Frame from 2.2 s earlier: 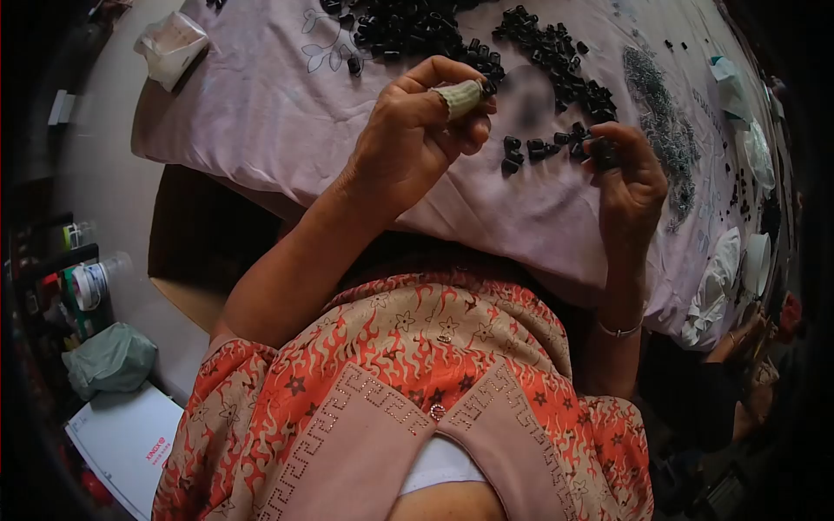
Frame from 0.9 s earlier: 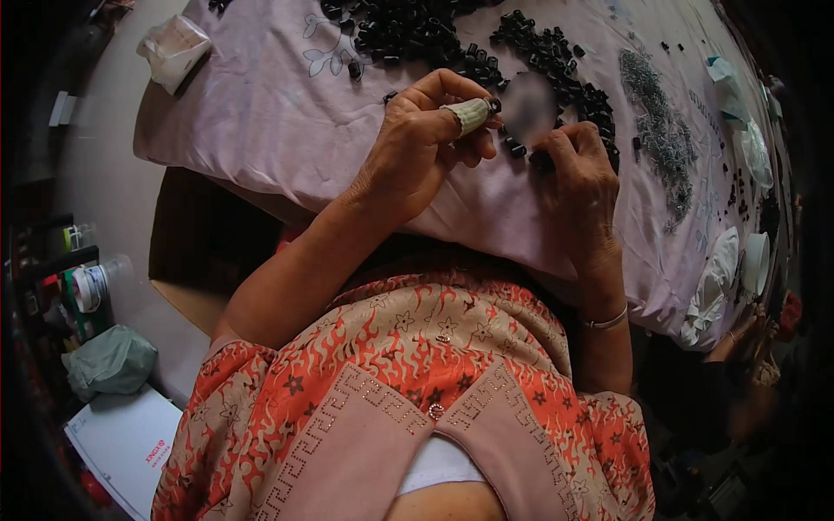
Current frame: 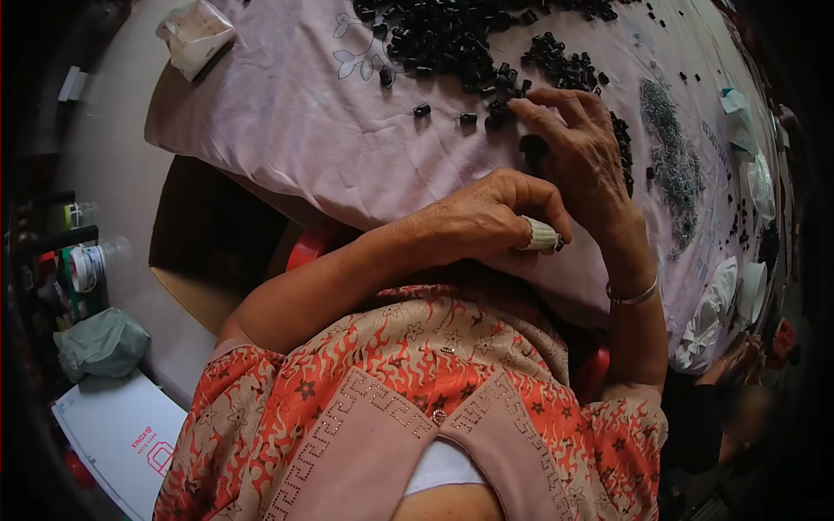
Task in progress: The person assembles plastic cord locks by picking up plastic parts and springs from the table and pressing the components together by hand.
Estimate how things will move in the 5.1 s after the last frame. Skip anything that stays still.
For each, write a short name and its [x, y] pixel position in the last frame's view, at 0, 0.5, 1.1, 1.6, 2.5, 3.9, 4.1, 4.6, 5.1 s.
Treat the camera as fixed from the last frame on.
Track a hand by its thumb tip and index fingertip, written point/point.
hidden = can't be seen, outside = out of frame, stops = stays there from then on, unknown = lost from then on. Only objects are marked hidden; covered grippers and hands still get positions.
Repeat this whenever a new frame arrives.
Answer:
black plastic cord lock: [559, 242] [558, 248] [555, 266] [553, 281] [550, 272] stops
left hand: [544, 242]/[564, 243] [549, 248]/[561, 248] [545, 265]/[559, 266] [534, 280]/[554, 283] [542, 273]/[552, 274] [543, 267]/[553, 267] [542, 267]/[555, 268] stops
right hand: [550, 138]/[526, 107] [569, 142]/[544, 111] [556, 138]/[529, 116] [572, 143]/[547, 122] [599, 125]/[577, 104] [584, 146]/[564, 123] [603, 135]/[590, 111] [596, 145]/[575, 120] [573, 122]/[556, 97]

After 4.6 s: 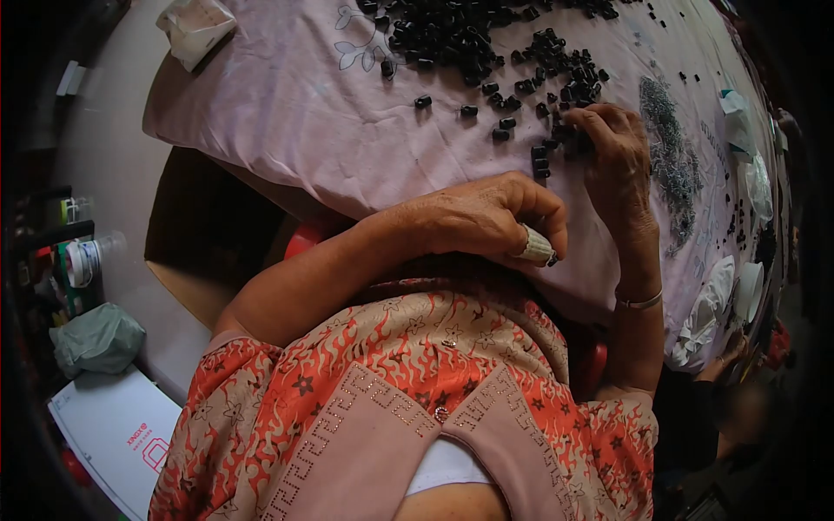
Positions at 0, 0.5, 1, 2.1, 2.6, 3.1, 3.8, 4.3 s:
black plastic cord lock: [553, 259] [552, 259] [553, 259] [557, 222] [553, 180] [551, 170] [556, 181] [551, 178]
left hand: [536, 258]/[553, 260] [537, 258]/[552, 260] [537, 257]/[552, 259] [545, 219]/[561, 218] [536, 172]/[552, 172] [529, 164]/[549, 163] [546, 169]/[555, 169] [542, 168]/[549, 170]
right hand: [596, 140]/[575, 115] [573, 117]/[557, 92] [570, 110]/[552, 96] [580, 130]/[581, 119] [579, 198]/[575, 182] [582, 194]/[574, 176] [575, 188]/[568, 176] [557, 187]/[564, 181]

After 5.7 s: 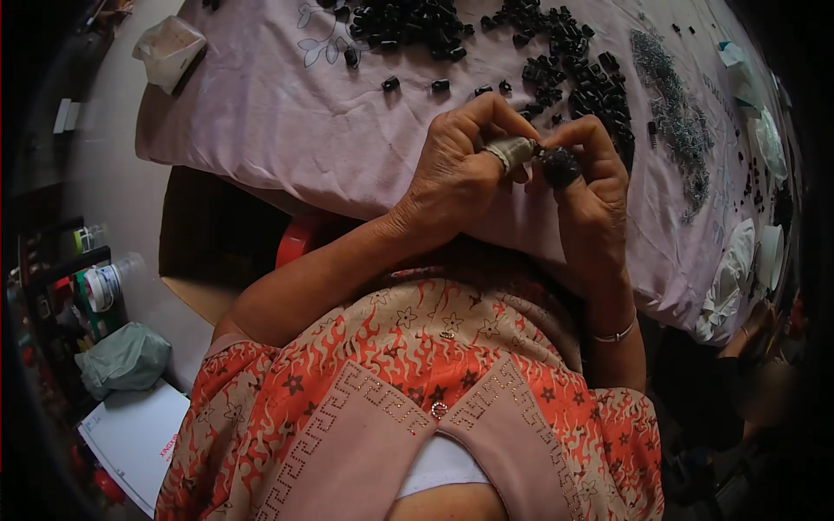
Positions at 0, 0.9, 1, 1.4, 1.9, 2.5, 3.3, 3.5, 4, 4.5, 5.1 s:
black plastic cord lock: [537, 150] [533, 150] [532, 149] [535, 152] [550, 212] [540, 210] [527, 186] stops
left hand: [512, 150]/[529, 146] [525, 141]/[530, 144] [524, 142]/[531, 144] [522, 151]/[532, 150] [517, 206]/[544, 204] [521, 212]/[532, 212] [517, 180]/[526, 180] [521, 177]/[528, 177] [515, 177]/[526, 177] [519, 172]/[527, 169] [523, 178]/[528, 182]
right hand: [544, 154]/[550, 151] [548, 163]/[550, 155] [547, 163]/[549, 155] [564, 143]/[567, 133] [505, 64]/[481, 44] [543, 56]/[508, 22] [544, 53]/[513, 6] [559, 106]/[532, 60] [565, 41]/[533, 2] [539, 47]/[507, 15] [469, 57]/[432, 29]

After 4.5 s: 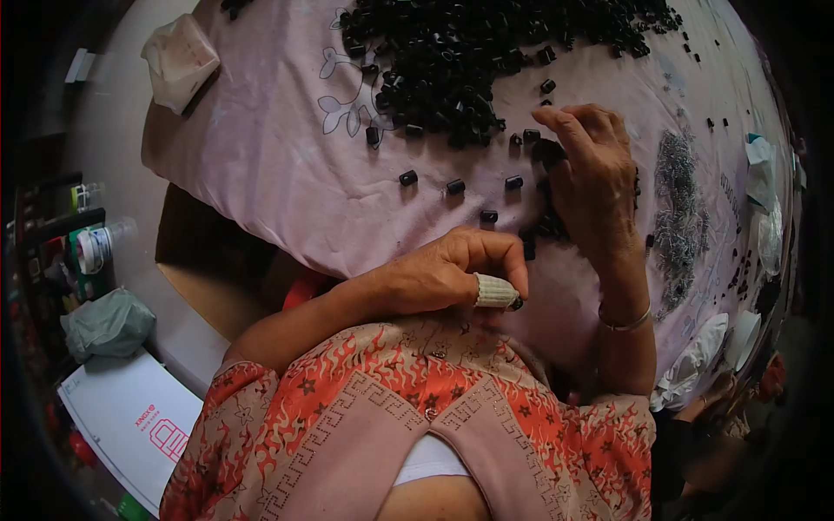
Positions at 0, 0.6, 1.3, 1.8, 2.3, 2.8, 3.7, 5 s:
black plastic cord lock: [516, 303] [518, 306] [518, 311] [514, 318] [516, 318] [517, 322] [520, 326] [515, 284]
left hand: [511, 297]/[518, 295] [513, 302]/[516, 304] [509, 308]/[518, 307] [505, 315]/[514, 316] [510, 317]/[514, 316] [499, 315]/[514, 319] [499, 323]/[520, 322] [502, 279]/[519, 274]
right hand: [568, 155]/[548, 117] [496, 155]/[467, 123] [557, 198]/[536, 170] [512, 182]/[468, 132] [514, 170]/[484, 116] [575, 190]/[551, 152] [537, 176]/[523, 161] [515, 153]/[508, 129]

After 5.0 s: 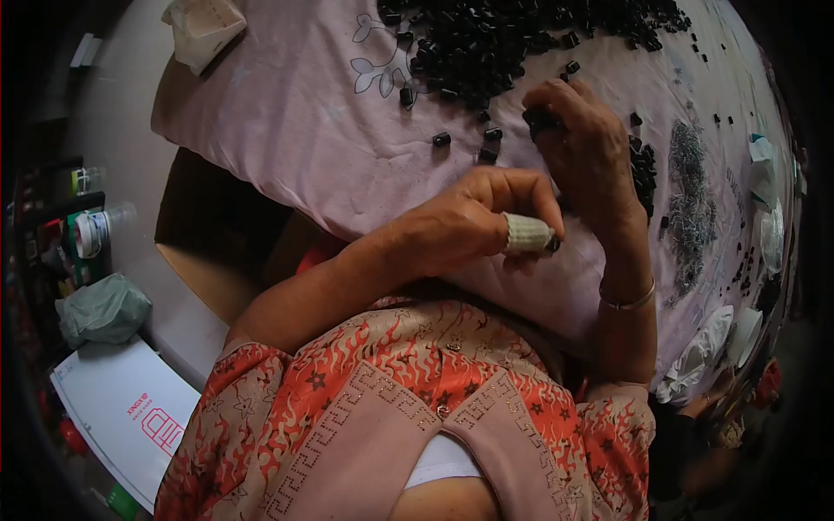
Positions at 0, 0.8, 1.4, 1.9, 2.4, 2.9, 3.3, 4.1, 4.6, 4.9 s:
black plastic cord lock: [553, 244] [533, 164] [533, 175] [530, 187] [525, 197] [534, 175] [232, 147] [206, 206] hidden hidden
left hand: [541, 238]/[556, 235] [520, 161]/[524, 153] [521, 171]/[522, 166] [495, 183]/[515, 173] [500, 188]/[515, 186] [510, 175]/[540, 149] [216, 178]/[230, 131] [200, 211]/[198, 194] [534, 173]/[540, 160] [553, 178]/[556, 157]
right hand: [545, 124]/[539, 99] [572, 167]/[564, 151] [547, 179]/[549, 166] [553, 199]/[541, 176] [535, 197]/[545, 182] [556, 180]/[551, 163] [536, 145]/[492, 102] [452, 101]/[430, 77] [583, 178]/[571, 150] [569, 185]/[578, 156]

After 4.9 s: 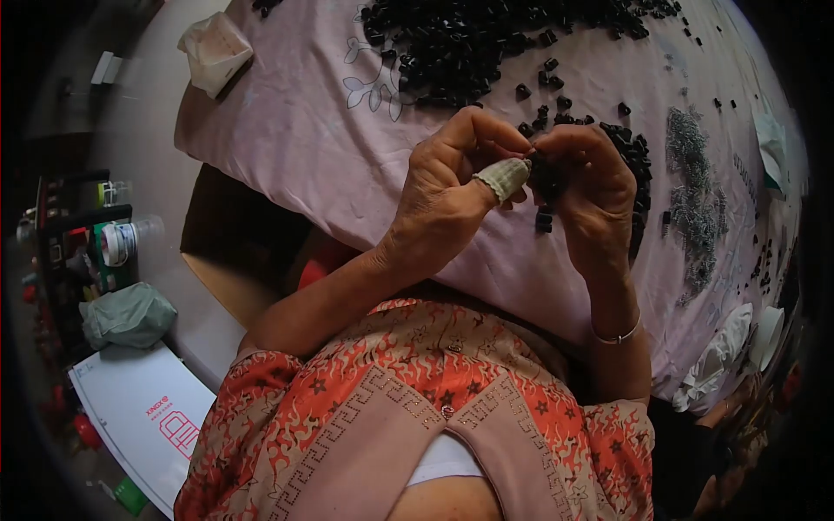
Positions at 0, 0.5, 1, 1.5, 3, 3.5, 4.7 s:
black plastic cord lock barrel: [529, 159] [513, 165] [517, 168] [513, 152] hidden hidden hidden
left hand: [520, 169]/[522, 149] [500, 167]/[504, 152] [505, 181]/[521, 149] [496, 153]/[502, 151] [398, 84]/[393, 80] [393, 83]/[389, 76] [410, 86]/[407, 81]
right hand: [540, 176]/[543, 146] [523, 186]/[523, 154] [548, 171]/[549, 143] [539, 181]/[537, 155] [542, 175]/[522, 148] [452, 177]/[436, 160] [600, 184]/[597, 148]

